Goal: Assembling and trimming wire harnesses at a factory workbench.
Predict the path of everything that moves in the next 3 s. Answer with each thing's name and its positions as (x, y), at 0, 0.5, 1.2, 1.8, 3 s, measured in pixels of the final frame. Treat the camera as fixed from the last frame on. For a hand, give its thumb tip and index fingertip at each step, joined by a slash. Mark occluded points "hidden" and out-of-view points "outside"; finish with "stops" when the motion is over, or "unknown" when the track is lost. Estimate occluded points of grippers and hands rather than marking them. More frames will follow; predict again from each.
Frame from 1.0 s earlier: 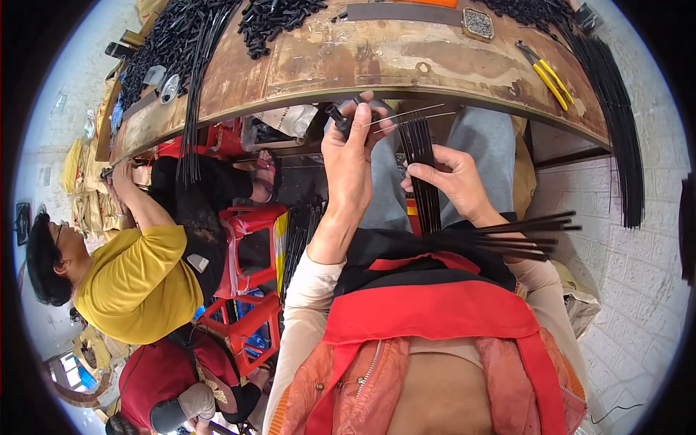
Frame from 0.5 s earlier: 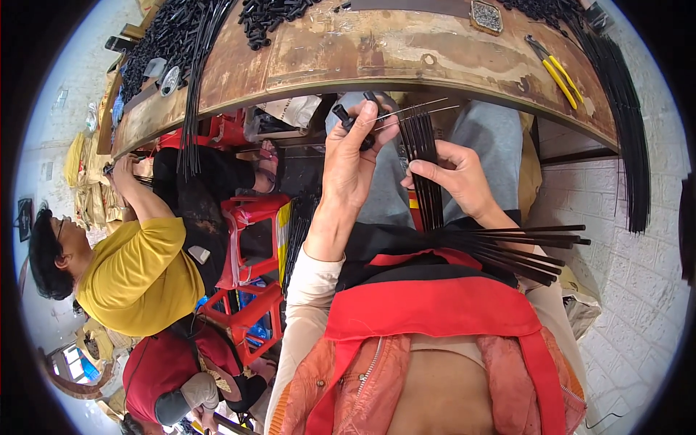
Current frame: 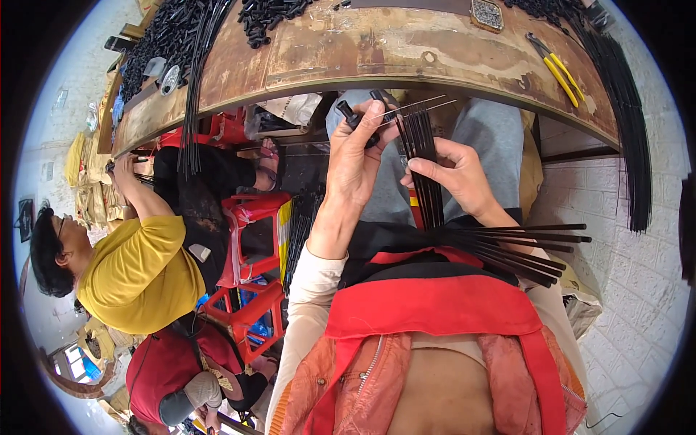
black plastic tubular fitting: (352, 119) (347, 115) (344, 117) (345, 116) (345, 134)
left hand: (372, 108)/(378, 106) (373, 106)/(370, 88) (372, 107)/(369, 88) (373, 105)/(376, 90) (384, 122)/(384, 104)

